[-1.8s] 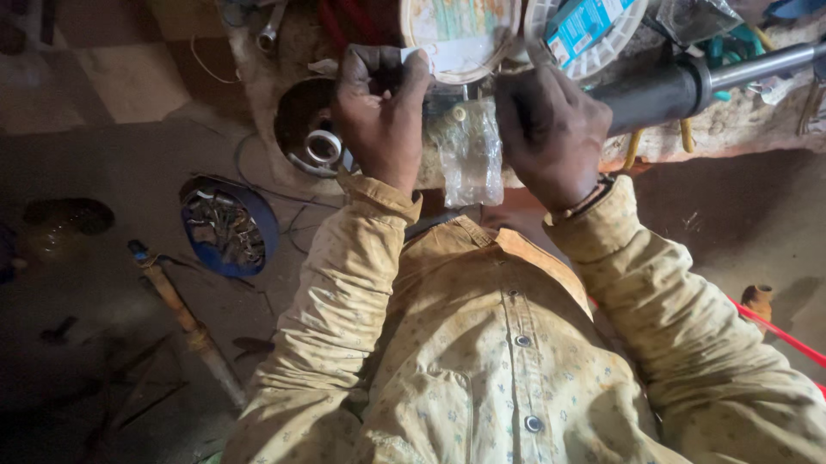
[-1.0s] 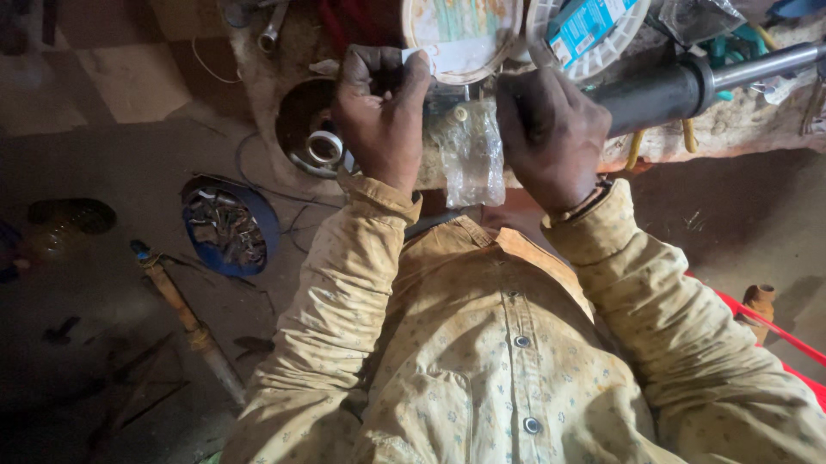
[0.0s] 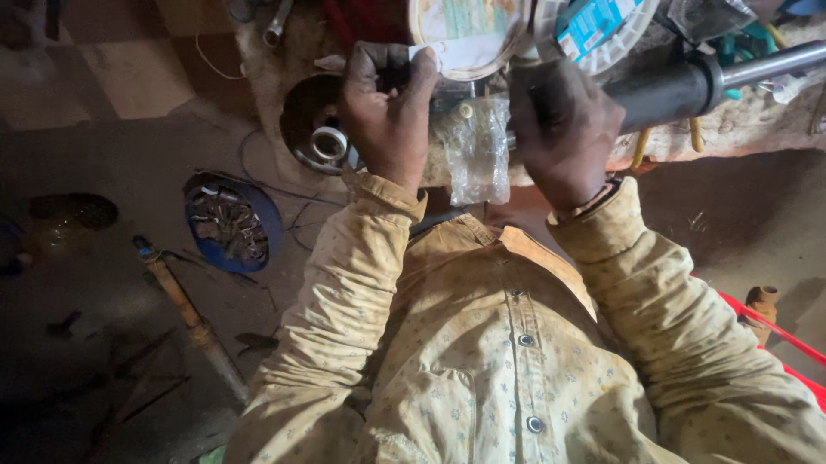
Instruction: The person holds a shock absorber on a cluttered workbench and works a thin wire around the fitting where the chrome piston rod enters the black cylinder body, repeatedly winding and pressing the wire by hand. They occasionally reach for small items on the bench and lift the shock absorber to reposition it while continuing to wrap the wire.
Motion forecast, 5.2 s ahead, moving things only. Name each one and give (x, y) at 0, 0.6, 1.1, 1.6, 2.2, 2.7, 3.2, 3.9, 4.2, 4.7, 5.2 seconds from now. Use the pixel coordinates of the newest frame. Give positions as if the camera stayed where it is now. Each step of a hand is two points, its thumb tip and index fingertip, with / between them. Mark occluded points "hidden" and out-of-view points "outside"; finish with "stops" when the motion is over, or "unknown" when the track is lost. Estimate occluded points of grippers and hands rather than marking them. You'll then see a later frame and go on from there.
left hand: (427, 54)/(413, 67) (426, 54)/(411, 64) (427, 54)/(412, 64) (427, 53)/(412, 65) (437, 54)/(422, 70) (435, 52)/(418, 65) (433, 50)/(417, 63) (431, 50)/(417, 65) (430, 49)/(416, 65) (434, 53)/(419, 69) (430, 48)/(416, 85)
right hand: (512, 76)/(522, 82) (520, 75)/(522, 81) (518, 77)/(524, 78) (514, 79)/(525, 83) (522, 78)/(530, 88) (520, 78)/(530, 78) (514, 73)/(526, 81) (521, 72)/(532, 85) (520, 75)/(531, 86) (526, 72)/(535, 77) (535, 77)/(535, 73)

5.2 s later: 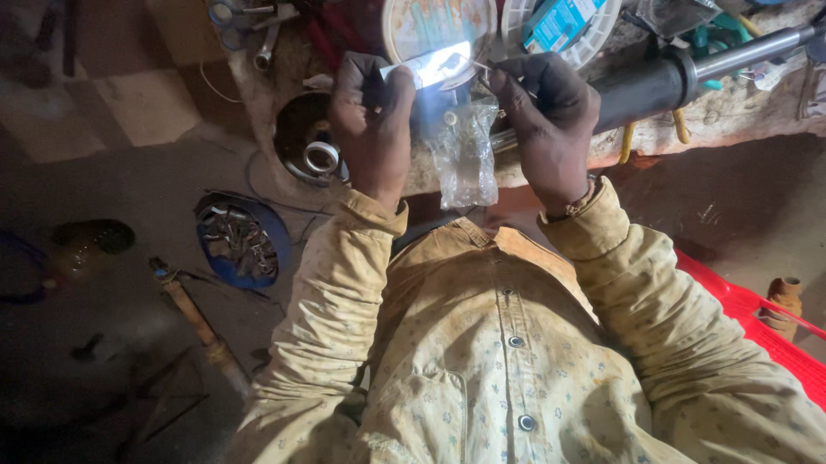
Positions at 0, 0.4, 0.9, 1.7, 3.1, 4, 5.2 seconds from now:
white paper strip: (430, 67) (441, 75) (441, 76) (433, 78) (439, 53) (453, 41) (438, 41)
thin white wire: (483, 67) (502, 78) (510, 84) (506, 78) (512, 86) (513, 68) (482, 55)
left hand: (401, 63)/(392, 98) (409, 77)/(414, 72) (407, 81)/(413, 51) (397, 84)/(406, 45) (418, 64)/(399, 77) (460, 98)/(452, 85) (462, 109)/(433, 53)
right hand: (500, 82)/(501, 79) (511, 90)/(515, 84) (524, 101)/(524, 96) (519, 89)/(521, 94) (528, 102)/(527, 90) (515, 79)/(523, 61) (493, 79)/(498, 62)

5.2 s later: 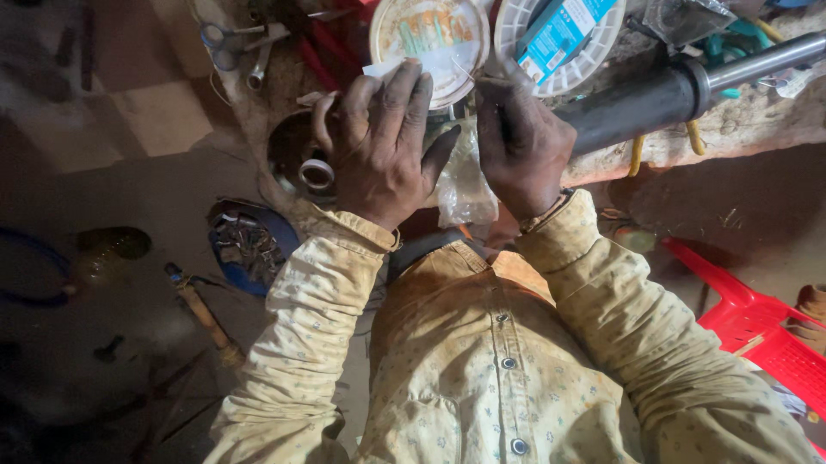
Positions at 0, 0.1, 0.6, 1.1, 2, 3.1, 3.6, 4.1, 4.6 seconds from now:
thin white wire: (471, 77) (469, 75) (461, 79) (458, 77) hidden outside (800, 86) (786, 74) (783, 68)
black shock absorber with chrome rod: (635, 104) (635, 104) (635, 104) (635, 104) (635, 104) (685, 99) (662, 101) (655, 104) (651, 105)
left hand: (452, 132)/(419, 76) (449, 133)/(420, 74) (453, 131)/(416, 78) (418, 125)/(414, 83) (449, 131)/(430, 95) (683, 133)/(714, 56) (676, 125)/(702, 52) (678, 118)/(699, 53) (679, 115)/(696, 52)
right hand: (483, 101)/(487, 84) (482, 100)/(485, 92) (471, 90)/(479, 93) (477, 86)/(475, 86) (729, 158)/(725, 186) outside (796, 112)/outside (778, 106)/(819, 76) (761, 114)/(814, 69)

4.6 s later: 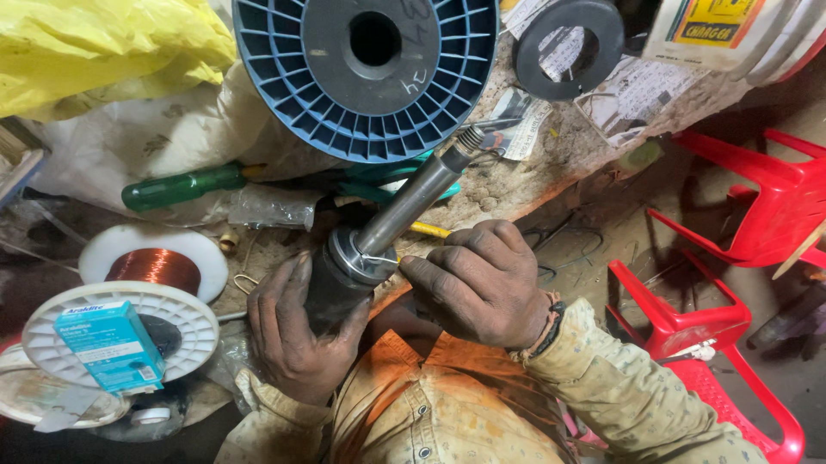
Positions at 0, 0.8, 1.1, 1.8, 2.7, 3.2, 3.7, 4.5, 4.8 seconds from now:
right hand: (390, 319)/(406, 258) (402, 283)/(403, 264) (404, 281)/(410, 259) (402, 280)/(409, 261) (413, 269)/(421, 258) (399, 276)/(408, 265) (414, 267)/(415, 261) (417, 267)/(411, 257) (423, 269)/(416, 265)

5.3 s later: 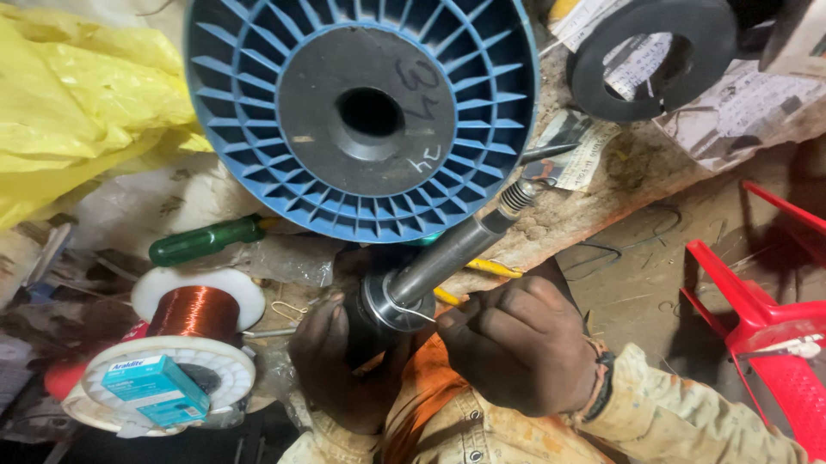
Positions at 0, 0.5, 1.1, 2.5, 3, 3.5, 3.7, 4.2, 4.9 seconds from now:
thin white wire: (416, 313) (424, 315) (459, 320) (501, 340) (446, 322) (440, 316) (435, 318) (441, 323) (440, 329)
left hand: (408, 329)/(338, 306) (404, 328)/(339, 317) (402, 328)/(332, 320) (395, 386)/(347, 379) (393, 364)/(345, 347) (396, 359)/(351, 346) stops
right hand: (454, 321)/(450, 329) (465, 334)/(458, 316) (501, 337)/(499, 322) (520, 351)/(515, 338) (476, 335)/(483, 330) (470, 330)/(479, 327) (467, 333)/(471, 327) (469, 335)/(478, 330) (472, 344)/(476, 335)

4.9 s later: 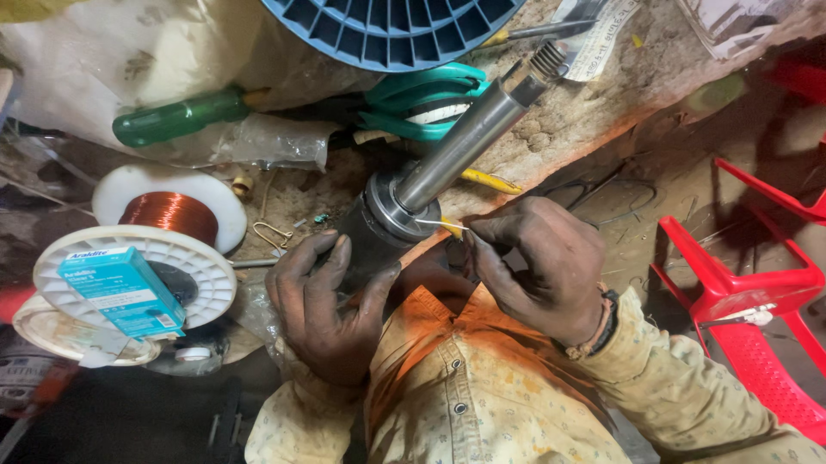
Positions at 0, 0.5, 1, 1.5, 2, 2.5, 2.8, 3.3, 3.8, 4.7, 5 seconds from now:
thin white wire: (441, 223) (440, 217) (346, 366) (241, 370) (163, 373) (103, 375) (79, 398) outside (457, 270) (428, 217) (430, 217)
black shock absorber with chrome rod: (378, 232) (378, 231) (354, 251) (354, 251) (354, 251) (354, 251) (354, 251) (354, 251) (354, 251) (382, 231) (382, 231)
left hand: (392, 269)/(348, 247) (391, 267)/(347, 247) (283, 391)/(228, 397) (48, 436)/outside (81, 433)/(24, 425) (83, 427)/(36, 415) (78, 439)/(36, 422) (99, 427)/(32, 426) (281, 428)/(227, 434) (408, 251)/(345, 218) (412, 252)/(347, 220)
right hand: (475, 239)/(480, 226) (479, 236)/(484, 223) (381, 373)/(380, 369) (131, 440)/(113, 448) (133, 380)/(123, 391) (120, 390)/(133, 393) (95, 413)/(107, 412) outside (491, 291)/(496, 290) (464, 251)/(461, 224) (462, 247)/(462, 224)

